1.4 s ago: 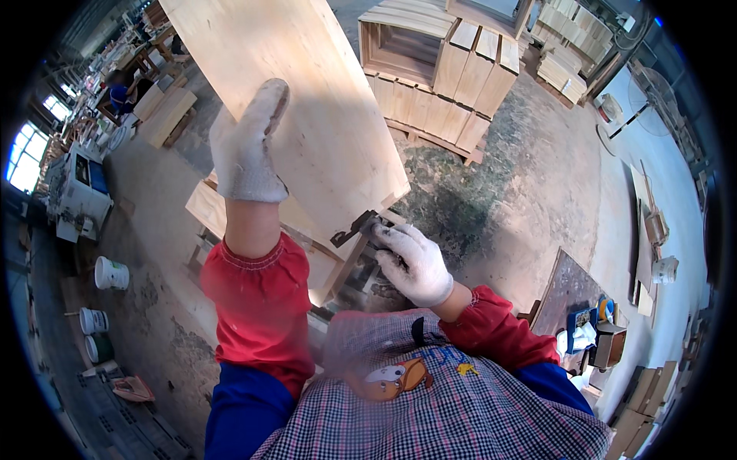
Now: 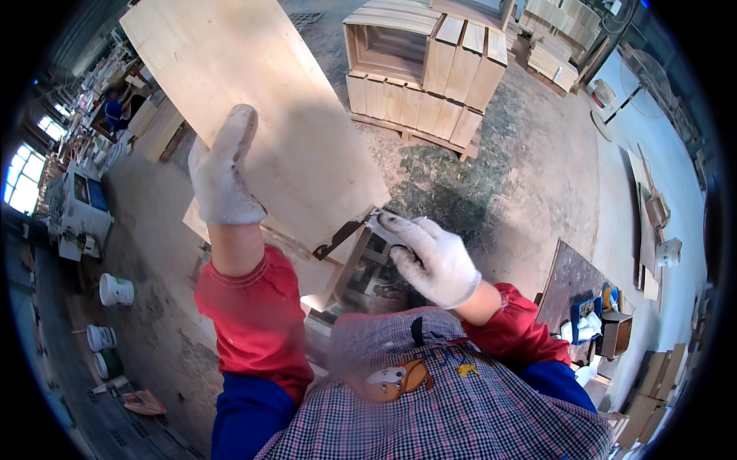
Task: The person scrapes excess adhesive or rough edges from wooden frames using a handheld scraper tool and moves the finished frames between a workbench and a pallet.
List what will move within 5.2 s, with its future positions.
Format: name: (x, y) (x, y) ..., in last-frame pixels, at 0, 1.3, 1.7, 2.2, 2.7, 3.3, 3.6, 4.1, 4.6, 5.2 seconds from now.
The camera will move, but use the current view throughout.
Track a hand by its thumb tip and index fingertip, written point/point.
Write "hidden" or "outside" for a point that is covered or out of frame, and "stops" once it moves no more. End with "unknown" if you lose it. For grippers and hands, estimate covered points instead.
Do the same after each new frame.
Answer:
metal scraper with wooden handle: (385, 228) (384, 227) (383, 225) (389, 227) (367, 250) (404, 214) (400, 220) (396, 215) (374, 234) (407, 207)
left hand: (235, 111)/(238, 99) (232, 115)/(237, 104) (232, 117)/(238, 105) (227, 120)/(234, 107) (233, 126)/(237, 110) (234, 123)/(238, 109) (230, 123)/(238, 114) (232, 126)/(234, 110) (259, 146)/(226, 112) (253, 143)/(232, 111)
right hand: (405, 251)/(392, 218) (395, 252)/(390, 227) (416, 240)/(392, 218) (407, 249)/(397, 228) (392, 268)/(377, 246) (422, 235)/(415, 208) (408, 242)/(406, 218) (406, 238)/(405, 213) (403, 254)/(385, 229) (414, 228)/(411, 204)

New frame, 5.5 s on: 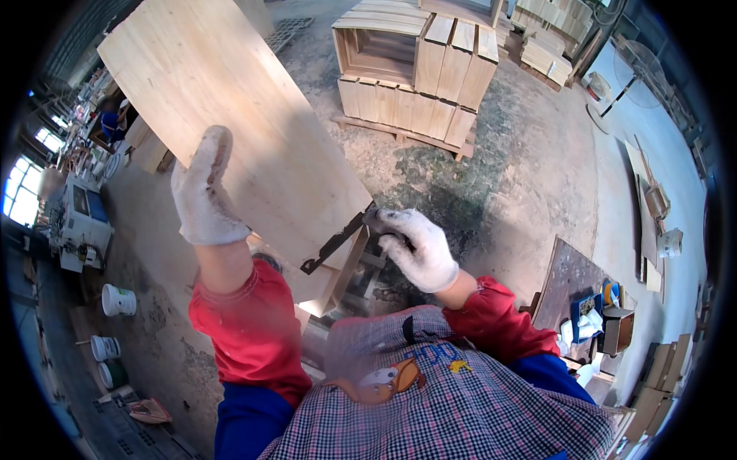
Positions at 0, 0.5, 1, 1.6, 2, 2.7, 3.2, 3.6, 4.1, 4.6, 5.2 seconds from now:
wooden box frame: (242, 129) (242, 129) (238, 130) (239, 130) (242, 130) (253, 136) (255, 145) (185, 189) (197, 204) (165, 206) (183, 169)
metal scraper with wooden handle: (382, 223) (377, 225) (380, 225) (383, 222) (384, 222) (407, 209) (416, 200) (406, 211) (403, 247) (396, 253) (447, 266)
left hand: (212, 156)/(212, 131) (217, 156)/(217, 131) (240, 160)/(212, 131) (242, 162)/(211, 129) (215, 158)/(211, 132) (231, 153)/(229, 137) (253, 209)/(251, 195) (102, 242)/(124, 226) (144, 267)/(150, 266) (128, 315)/(141, 291) (135, 150)/(142, 139)
right hand: (389, 243)/(386, 220) (376, 244)/(377, 221) (410, 241)/(391, 221) (402, 243)/(390, 221) (403, 246)/(395, 223) (422, 230)/(406, 200) (417, 214)/(405, 192) (406, 219)/(396, 201) (395, 243)/(384, 226) (384, 248)/(376, 234) (438, 248)/(432, 233)

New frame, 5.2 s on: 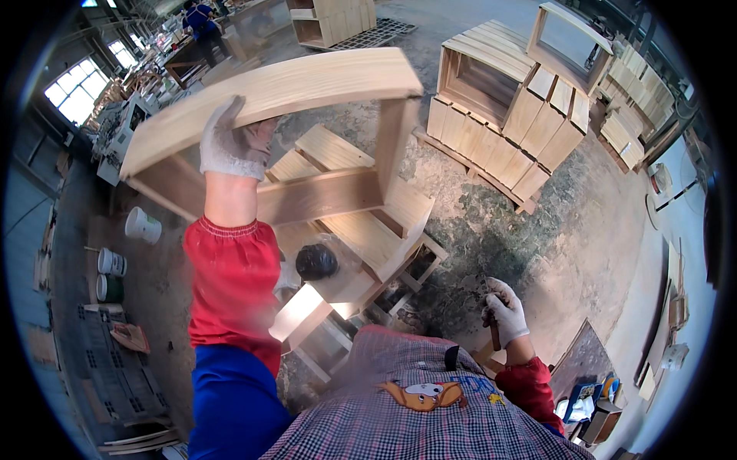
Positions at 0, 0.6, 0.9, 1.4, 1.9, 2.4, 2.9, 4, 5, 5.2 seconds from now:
wooden box frame: (282, 138) (351, 162) (365, 163) (365, 163) (365, 163) (365, 163) (365, 163) (365, 163) (339, 145) (337, 145)
metal scraper with wooden handle: (491, 316) (444, 339) (413, 321) (368, 282) (360, 286) (357, 285) (350, 284) (425, 319) (372, 282) (371, 278)
left hand: (236, 99)/(246, 90) (271, 86)/(293, 81) (316, 227)/(329, 201) (325, 274)/(340, 254) (325, 266)/(329, 261) (325, 264)/(329, 262) (325, 265)/(331, 265) (365, 278)/(365, 225) (313, 151)/(327, 138) (312, 147)/(326, 136)
right hand: (489, 298)/(488, 282) (445, 342)/(442, 319) (425, 328)/(414, 310) (373, 291)/(367, 281) (366, 290)/(359, 281) (361, 287)/(354, 281) (357, 290)/(347, 280) (449, 329)/(420, 307) (395, 320)/(383, 285) (392, 317)/(380, 283)

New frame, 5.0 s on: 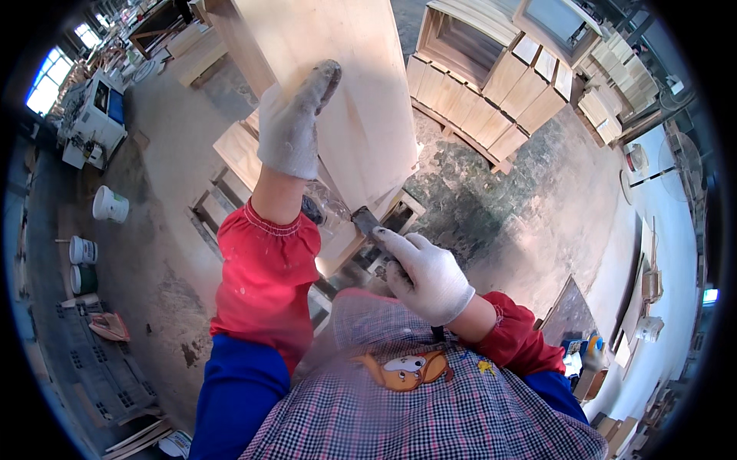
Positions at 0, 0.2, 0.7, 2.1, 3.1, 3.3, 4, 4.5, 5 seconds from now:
wooden box frame: (334, 80) (334, 80) (330, 76) (322, 76) (308, 67) (307, 68) (306, 67) (313, 74) (315, 73)
metal scraper with wooden handle: (372, 228) (371, 223) (371, 228) (394, 202) (420, 188) (424, 185) (428, 179) (416, 199) (412, 198)
left hand: (318, 75)/(332, 64) (318, 69)/(332, 61) (317, 62)/(328, 54) (308, 60)/(318, 55) (293, 63)/(306, 56) (290, 63)/(304, 56) (291, 64)/(302, 56) (292, 65)/(309, 57) (294, 63)/(307, 54)
right hand: (399, 269)/(384, 230) (397, 265)/(382, 227) (398, 270)/(384, 233) (418, 239)/(405, 208) (442, 221)/(431, 193) (444, 219)/(432, 191) (450, 210)/(437, 184) (442, 235)/(427, 205) (426, 229)/(418, 199)

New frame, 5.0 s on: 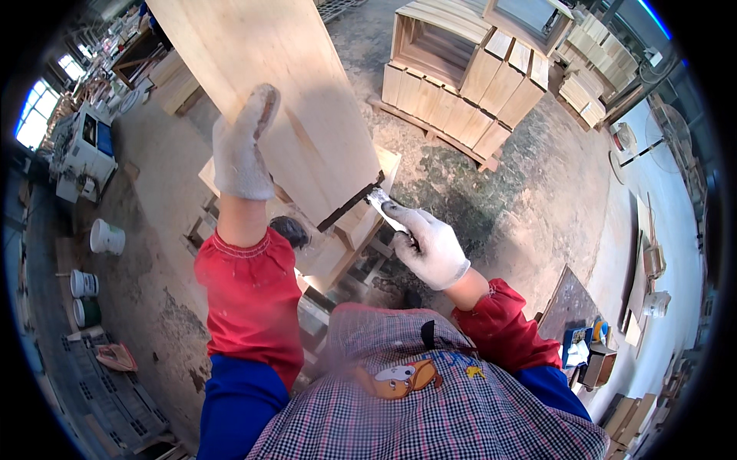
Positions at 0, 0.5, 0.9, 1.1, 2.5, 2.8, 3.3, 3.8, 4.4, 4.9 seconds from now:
metal scraper with wooden handle: (387, 209) (363, 226) (338, 238) (346, 226) (302, 83) (369, 51) (289, 90) (427, 27) (379, 25) (350, 47)
left hand: (254, 95)/(267, 83) (256, 94)/(269, 81) (261, 90)/(273, 79) (263, 92)/(275, 81) (336, 179)/(340, 171) (341, 189)/(345, 182) (341, 186)/(346, 179) (335, 188)/(340, 182) stops
right hand: (405, 238)/(393, 209) (388, 255)/(374, 231) (382, 268)/(356, 240) (395, 247)/(367, 226) (351, 157)/(322, 89) (383, 79)/(367, 19) (403, 147)/(332, 93) (488, 74)/(440, 25) (414, 77)/(383, 25) (442, 91)/(379, 47)

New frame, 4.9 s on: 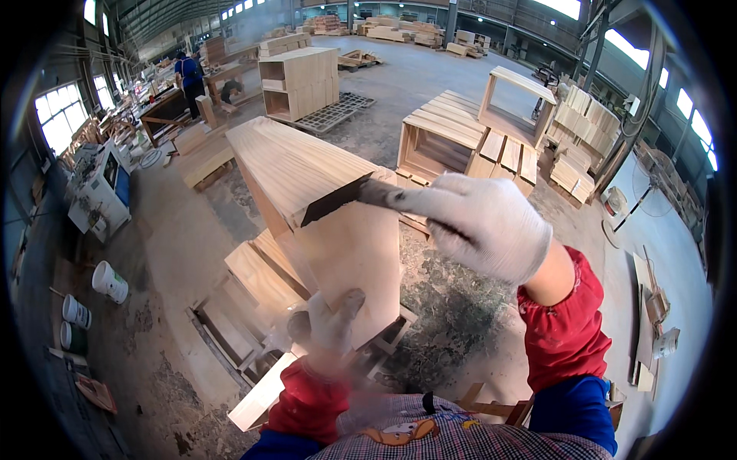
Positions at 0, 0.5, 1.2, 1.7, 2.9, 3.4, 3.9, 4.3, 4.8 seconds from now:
wooden box frame: (320, 224) (318, 223) (318, 227) (320, 220) (319, 219) (319, 222) (317, 227) (317, 223) (344, 233)
metal scraper with wooden handle: (386, 197) (398, 181) (389, 193) (383, 212) (322, 251) (368, 202) (370, 219) (343, 229) (466, 196)
left hand: (356, 294)/(359, 287) (353, 293)/(357, 287) (352, 295)/(358, 291) (359, 292)/(363, 283) (364, 295)/(364, 285) (360, 295)/(363, 289) (362, 296)/(365, 291) (362, 298)/(365, 296) (387, 303)/(390, 298)
right hand: (443, 227)/(405, 200) (442, 210)/(417, 182) (443, 237)/(414, 205) (428, 260)/(402, 211) (381, 308)/(340, 258) (442, 241)/(393, 203) (444, 263)/(404, 225) (422, 268)/(368, 234) (494, 233)/(478, 183)

